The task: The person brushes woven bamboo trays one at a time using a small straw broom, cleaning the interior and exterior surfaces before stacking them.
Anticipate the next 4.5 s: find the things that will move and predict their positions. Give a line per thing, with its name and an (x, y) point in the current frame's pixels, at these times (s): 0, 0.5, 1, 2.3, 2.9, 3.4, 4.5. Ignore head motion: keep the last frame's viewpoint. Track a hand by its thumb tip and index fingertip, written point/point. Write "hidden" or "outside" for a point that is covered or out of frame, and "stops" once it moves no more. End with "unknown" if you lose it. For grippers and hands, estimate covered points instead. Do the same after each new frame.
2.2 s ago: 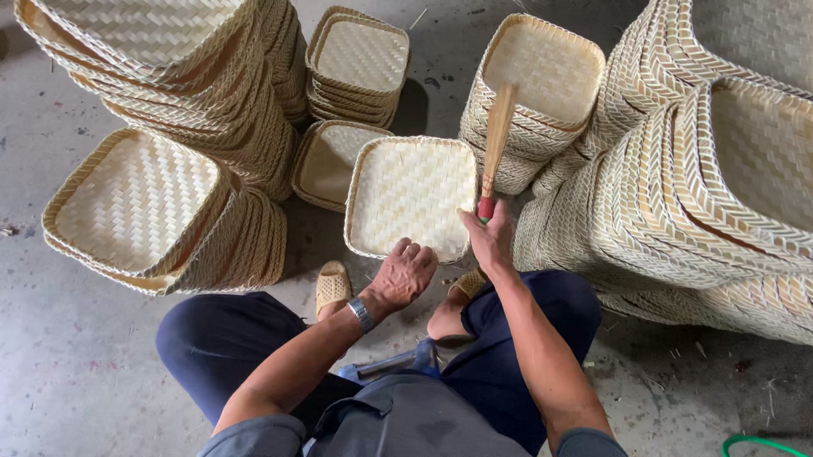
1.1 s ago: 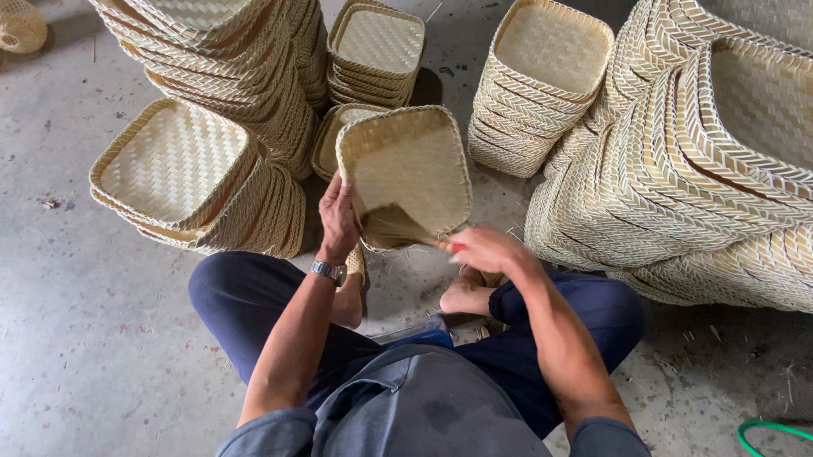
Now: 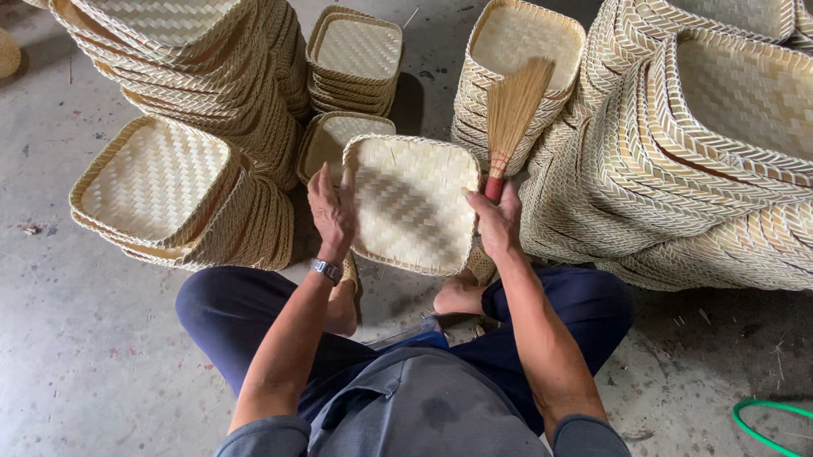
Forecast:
small straw broom with red handle: (511, 124) (442, 159) (445, 174) (475, 141) (518, 138) (499, 113) (542, 122)
square woven bamboo tray: (410, 203) (403, 193) (396, 189) (372, 159) (400, 178) (420, 191) (422, 176)
left hand: (350, 176)/(323, 165) (388, 198)/(394, 190) (368, 208)/(374, 193) (331, 182)/(336, 171) (325, 206)/(338, 193) (344, 222)/(356, 209) (383, 232)/(347, 201)
right hand: (467, 195)/(481, 176) (442, 223)/(454, 207) (459, 219)/(457, 206) (462, 210)/(464, 182) (485, 212)/(498, 206) (467, 185)/(490, 172) (490, 191)/(499, 200)

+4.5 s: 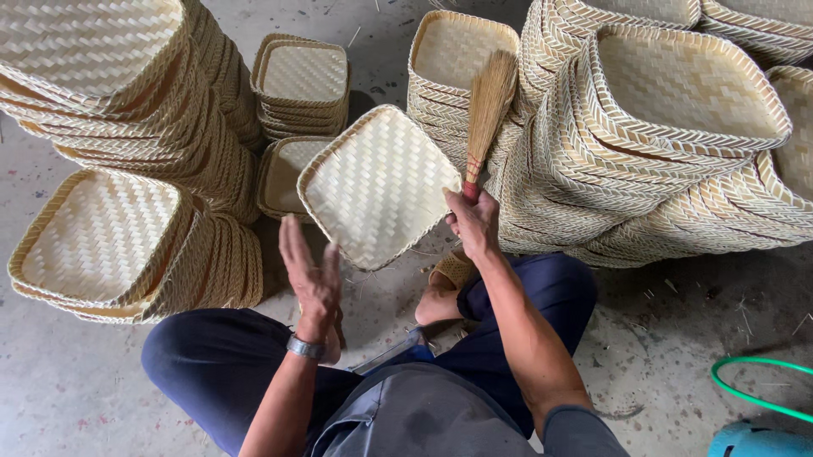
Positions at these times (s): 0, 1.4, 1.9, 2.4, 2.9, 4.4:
small straw broom with red handle: (485, 121) (396, 240) (398, 239) (394, 243) (392, 250) (403, 171)
square woven bamboo tray: (379, 187) (457, 31) (466, 41) (460, 46) stops
square woven bamboo tray: (290, 175) (290, 175) (290, 175) (290, 175) (312, 194) (283, 167)
left hand: (347, 247)/(304, 222) (412, 66)/(413, 69) (426, 66)/(410, 66) (380, 126)/(367, 125) (331, 246)/(332, 233) (221, 190)/(228, 173)
right hand: (447, 193)/(457, 201) (421, 266)/(431, 254) (423, 264)/(433, 254) (425, 265)/(431, 255) (427, 266)/(427, 259) (430, 198)/(428, 189)

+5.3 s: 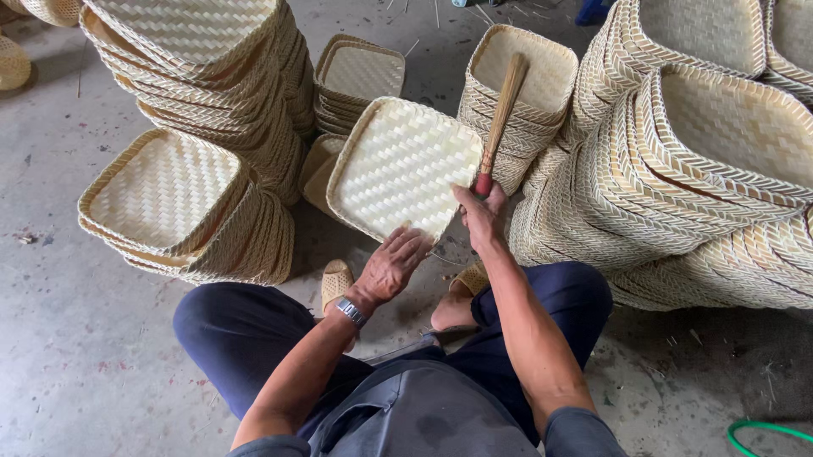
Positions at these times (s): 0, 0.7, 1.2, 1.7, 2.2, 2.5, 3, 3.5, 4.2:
small straw broom with red handle: (502, 121) (460, 135) (432, 174) (523, 120) (493, 161) (494, 146) (495, 146) (436, 231) (419, 229)
square woven bamboo tray: (404, 169) (408, 209) (377, 174) (361, 169) (376, 177) (406, 209) (419, 215) (491, 70) (537, 51)
left hand: (414, 262)/(430, 238) (340, 193)/(353, 193) (323, 177)/(326, 171) (306, 174)/(311, 169) (305, 191)/(318, 193) (336, 209)/(327, 203) (392, 254)/(389, 251) (445, 107)/(444, 95) (485, 84)/(495, 83)
right hand: (455, 187)/(471, 188) (473, 192)/(485, 167) (458, 207)/(458, 209) (473, 193)/(494, 166) (468, 216)/(474, 217) (471, 201)/(484, 204) (490, 199)/(486, 205) (458, 262)/(472, 262) (447, 259)/(460, 257)

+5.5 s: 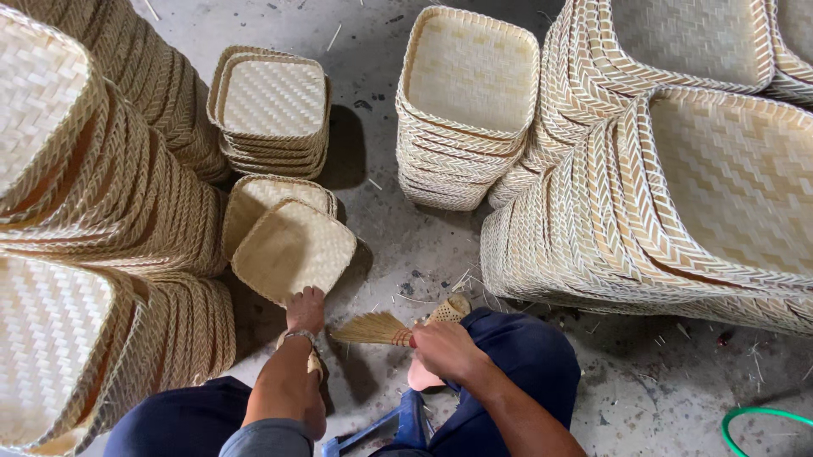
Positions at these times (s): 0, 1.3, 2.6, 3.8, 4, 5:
small straw broom with red handle: (377, 331) (469, 222) (331, 234) (350, 265) (424, 274) (376, 300)
square woven bamboo tray: (293, 253) (383, 333) (322, 309) (341, 350) (333, 354) (273, 322)
left hand: (317, 301)/(315, 285) (318, 343)/(284, 316) (268, 319)/(272, 298) (332, 330)/(337, 318) (300, 334)/(306, 316) (222, 320)/(221, 303)
right hand: (418, 355)/(422, 348) (458, 293)/(475, 296) (388, 284)/(387, 275) (408, 338)/(407, 312) (444, 299)/(444, 283) (397, 334)/(394, 323)

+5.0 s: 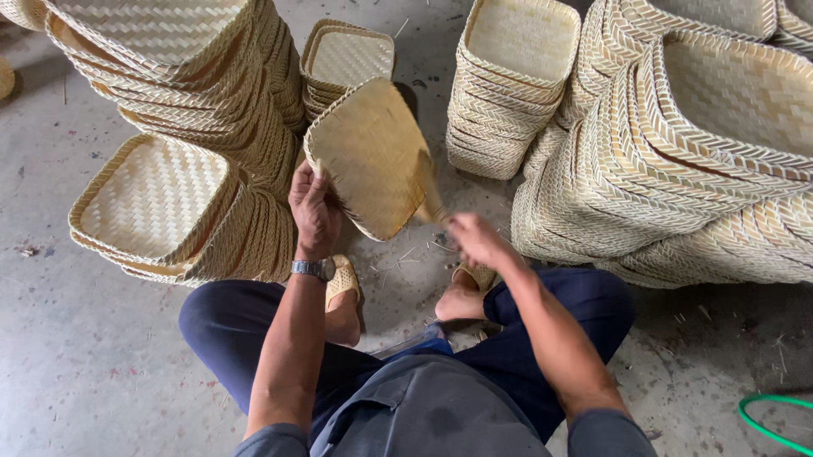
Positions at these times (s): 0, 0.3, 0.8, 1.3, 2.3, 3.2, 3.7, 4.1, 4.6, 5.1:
small straw broom with red handle: (432, 197) (467, 114) (487, 126) (516, 132) (418, 224) (420, 225) (430, 237) (428, 237) (416, 236) (415, 238)
square woven bamboo tray: (368, 159) (356, 165) (395, 166) (435, 188) (501, 25) (525, 29) stops
left hand: (322, 169)/(322, 158) (365, 197)/(365, 186) (419, 254)/(433, 235) (377, 229)/(381, 224) (436, 52)/(432, 48) (449, 45)/(440, 55) (377, 254)/(359, 226) (348, 200)/(323, 205) (332, 196)/(338, 209) (338, 196)/(340, 199)
right hand: (447, 224)/(443, 223) (470, 198)/(462, 196) (456, 195)/(473, 185) (494, 197)/(514, 195) (448, 255)/(457, 248) (452, 256)/(457, 251) (463, 262)/(462, 257) (460, 259)/(460, 256) (451, 260)/(449, 238) (452, 265)/(449, 236)

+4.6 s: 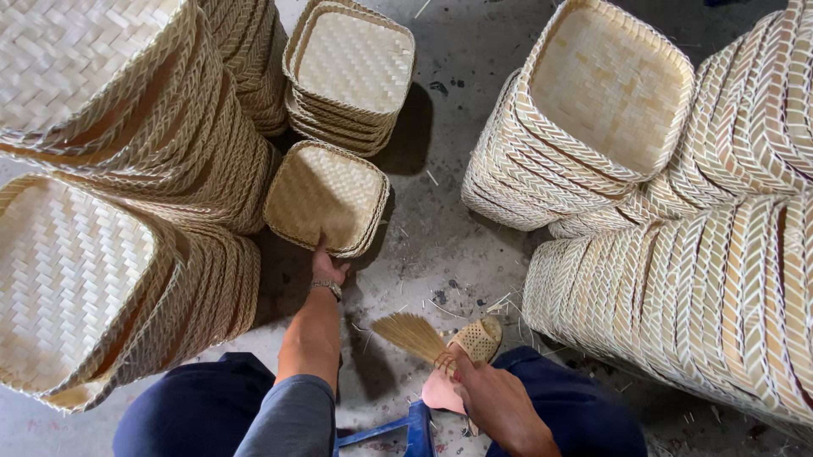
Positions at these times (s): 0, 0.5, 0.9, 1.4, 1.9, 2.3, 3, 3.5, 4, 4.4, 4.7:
small straw broom with red handle: (419, 343) (418, 343) (415, 346) (418, 347) (437, 375) (439, 366) (445, 369) (435, 372) (431, 367) (428, 359) (428, 369)
small stack of woven bamboo trays: (327, 198) (325, 201) (324, 198) (320, 197) (352, 259) (279, 302) (10, 295) (16, 298) stops
left hand: (322, 230)/(329, 239) (330, 232)/(331, 232) (325, 230)/(328, 225) (324, 227)/(324, 221) (334, 304)/(335, 302) (242, 401)/(243, 400) outside outside (339, 234)/(338, 226) (348, 175)/(352, 180) (345, 160)/(346, 164)
right hand: (459, 389)/(460, 351) (460, 393)/(460, 347) (459, 399)/(459, 348) (459, 397)/(457, 351) (471, 403)/(478, 389) (480, 392)/(484, 379) (485, 392)/(486, 379) (473, 399)/(478, 388) (469, 406)/(473, 391) (476, 416)/(475, 378) (471, 420)/(471, 386)

